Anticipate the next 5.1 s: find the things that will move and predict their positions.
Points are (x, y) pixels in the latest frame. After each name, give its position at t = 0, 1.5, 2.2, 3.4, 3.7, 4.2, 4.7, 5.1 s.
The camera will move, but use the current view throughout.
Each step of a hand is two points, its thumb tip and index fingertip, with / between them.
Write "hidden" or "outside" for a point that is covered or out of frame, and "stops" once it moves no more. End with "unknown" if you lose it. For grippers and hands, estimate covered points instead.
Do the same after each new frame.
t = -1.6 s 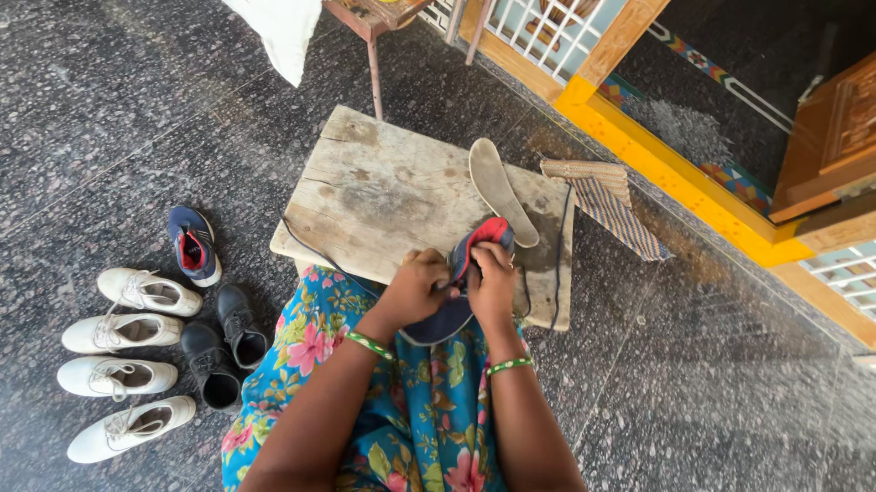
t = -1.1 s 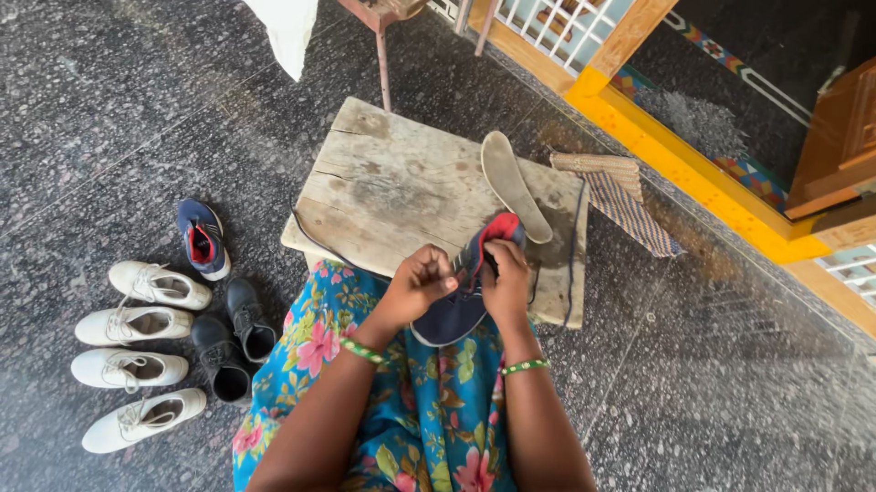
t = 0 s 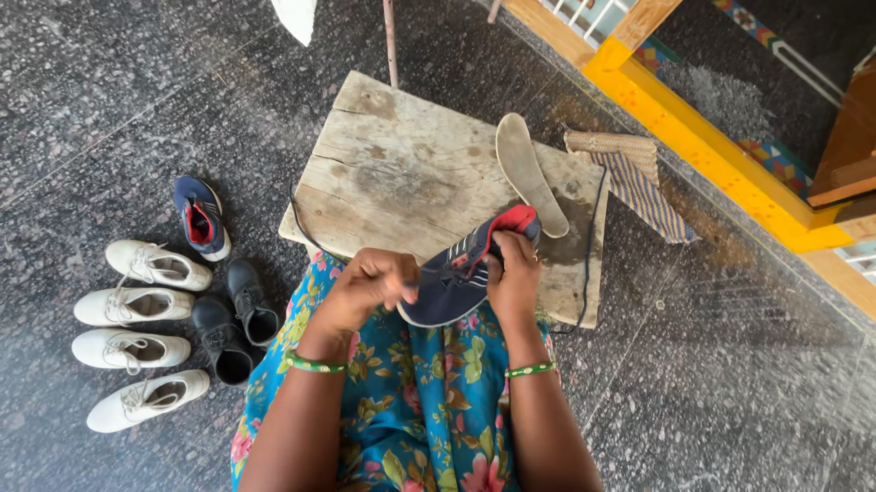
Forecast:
dark navy shoelace: (427, 273) (430, 273) (624, 349) (336, 275) (388, 234) (425, 252) (423, 253) (417, 228)
left hand: (400, 277)/(405, 301) (401, 251)/(407, 228) (429, 262)/(416, 263) (273, 217)/(302, 202) (375, 238)/(385, 217) (417, 256)/(424, 243) (420, 255)/(417, 249) (433, 260)/(440, 237)
right hand: (491, 253)/(495, 231) (457, 280)/(459, 272) (825, 419)/(805, 423) (466, 269)/(500, 238) (476, 259)/(499, 241) (490, 255)/(495, 238) (485, 257)/(494, 237) (479, 267)/(491, 235)

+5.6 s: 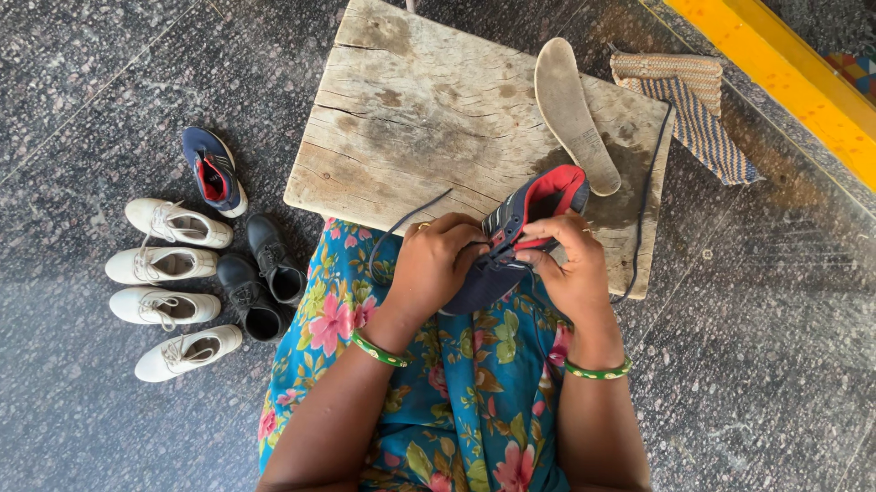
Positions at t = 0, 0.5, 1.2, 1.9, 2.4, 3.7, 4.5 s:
navy sneaker with red lining: (509, 241) (511, 243) (510, 243) (505, 241) (507, 237) (475, 244) (479, 270)
dark navy shoelace: (397, 225) (400, 224) (389, 230) (387, 229) (390, 225) (506, 253) (513, 269)
left hand: (487, 249)/(483, 241) (483, 247)/(480, 241) (481, 247)/(479, 236) (466, 260)/(478, 240) (461, 256)/(479, 239) (461, 265)/(450, 207) (474, 245)/(457, 223)
right hand: (518, 252)/(530, 230) (535, 255)/(533, 253) (525, 253)/(531, 245) (504, 251)/(504, 243) (501, 249)/(513, 247) (510, 272)/(491, 262) (529, 287)/(533, 283)

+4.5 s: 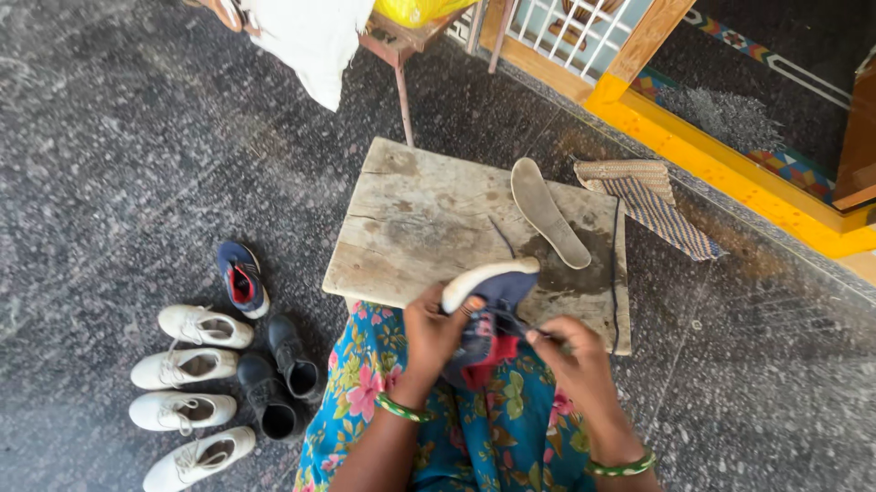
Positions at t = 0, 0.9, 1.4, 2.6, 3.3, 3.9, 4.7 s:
navy sneaker with red lining: (487, 321) (481, 316) (467, 308) (484, 319) (407, 285) (479, 311) (483, 310)
dark navy shoelace: (517, 321) (529, 269) (529, 304) (522, 277) (487, 288) (518, 308) (519, 303)
left hand: (480, 299)/(464, 285) (470, 289)/(460, 284) (444, 279)/(437, 279) (478, 296)/(463, 292) (373, 260)/(381, 262) (455, 295)/(444, 279) (459, 297)/(450, 284)
right hand: (533, 335)/(536, 332) (512, 337)/(509, 323) (604, 322)/(594, 317) (512, 333)/(508, 316) (549, 397)/(533, 399) (534, 319)/(536, 321) (511, 350)/(522, 322)

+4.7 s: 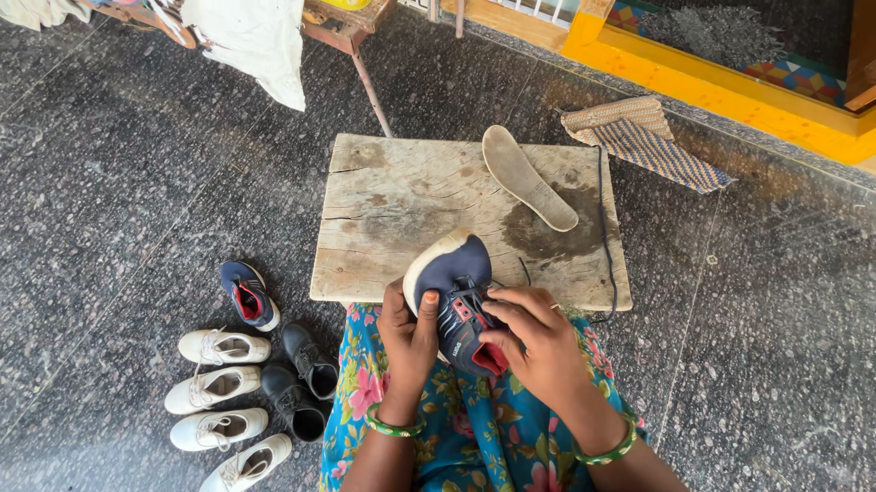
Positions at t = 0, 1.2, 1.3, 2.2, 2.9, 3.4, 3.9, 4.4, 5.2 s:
navy sneaker with red lining: (458, 301) (464, 303) (463, 305) (460, 286) (470, 301) (462, 299) (450, 310) (463, 305) (488, 289)
dark navy shoelace: (486, 290) (512, 282) (511, 282) (501, 273) (493, 279) (494, 273) (474, 283) (493, 281) (541, 258)
left hand: (431, 292)/(422, 280) (442, 282)/(435, 271) (441, 281)/(432, 267) (466, 289)/(457, 280) (472, 322)/(447, 323) (487, 325)/(465, 329) (455, 356)/(425, 365) (443, 457)/(404, 432) (313, 380)/(332, 370)
right hand: (485, 338)/(491, 308) (491, 328)/(482, 294) (498, 322)/(487, 295) (500, 294)/(487, 275) (496, 298)/(503, 266) (492, 299)/(516, 254) (489, 303)/(512, 247) (499, 289)/(538, 238) (527, 283)/(560, 239)

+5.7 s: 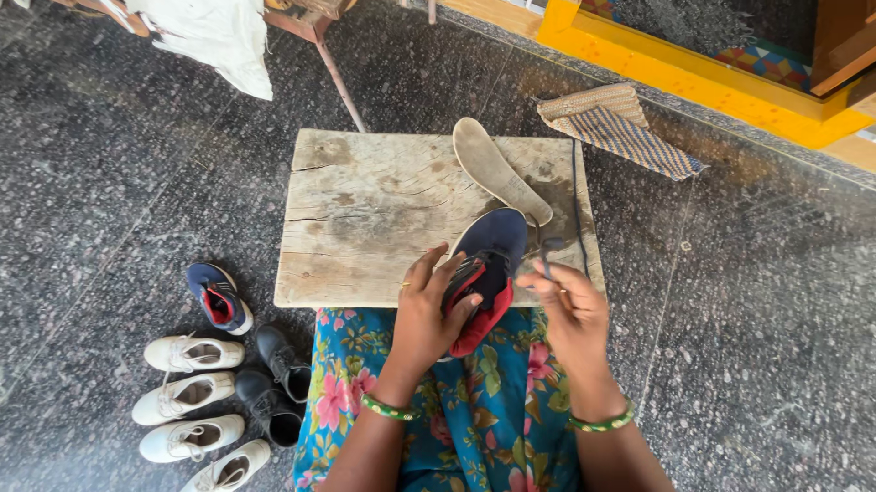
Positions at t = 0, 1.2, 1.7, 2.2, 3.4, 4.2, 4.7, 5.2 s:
navy sneaker with red lining: (483, 277) (483, 294) (476, 297) (480, 297) (480, 313) (476, 312) stops
dark navy shoelace: (542, 260) (639, 339) (660, 373) (505, 301) (499, 331) (487, 335) (470, 345) (490, 367)
left hand: (476, 299)/(460, 255) (487, 353)/(472, 347) (471, 349)/(454, 329) (464, 342)/(463, 303) (451, 330)/(451, 314) (448, 327)/(448, 307) (448, 328)/(448, 309) (442, 338)/(454, 334)
right hand: (538, 283)/(540, 261) outside/(873, 353) (825, 338)/(796, 324) (516, 304)/(509, 292) (502, 352)/(507, 333) (472, 371)/(480, 369) (456, 402)/(453, 376) (503, 333)/(506, 319)

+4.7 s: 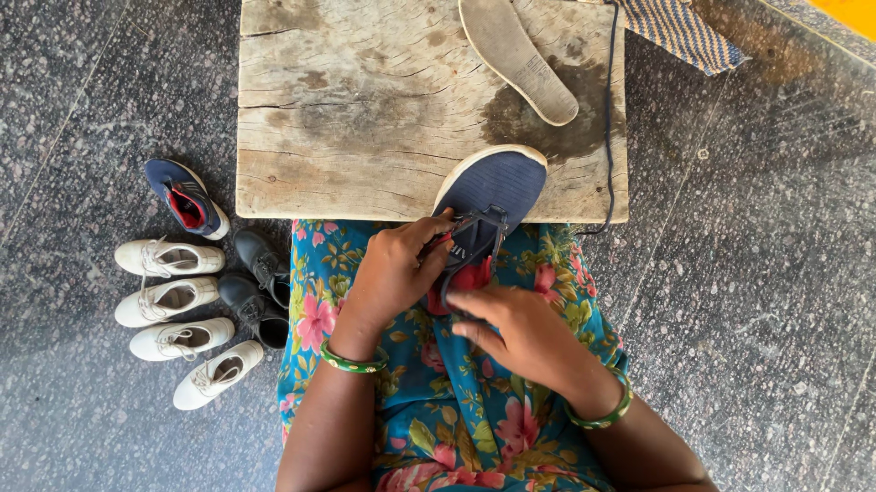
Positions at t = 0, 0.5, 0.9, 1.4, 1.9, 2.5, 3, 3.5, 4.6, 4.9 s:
navy sneaker with red lining: (480, 225) (481, 221) (482, 221) (487, 220) (488, 218) (491, 217) (495, 230) (495, 231) (503, 233) (503, 233)
dark navy shoelace: (472, 267) (493, 288) (492, 286) (495, 287) (496, 288) (502, 285) (480, 277) (493, 305) (485, 325) (506, 316)
left hand: (447, 247)/(447, 225) (439, 257)/(453, 253) (441, 256)/(461, 248) (468, 260)/(473, 261) (472, 267)/(475, 261) (468, 256)/(466, 254) (462, 256)/(478, 247) (466, 264)/(480, 246) (440, 312)/(445, 299) (504, 323)/(522, 309)
right hand: (455, 328)/(451, 300) (508, 251)/(512, 235) (504, 248)/(508, 237) (508, 247)/(511, 236) (513, 247)/(516, 236) (506, 267)/(510, 265) (452, 330)/(486, 323) (492, 364)/(498, 355) (545, 337)/(545, 317) (515, 331)/(517, 314)

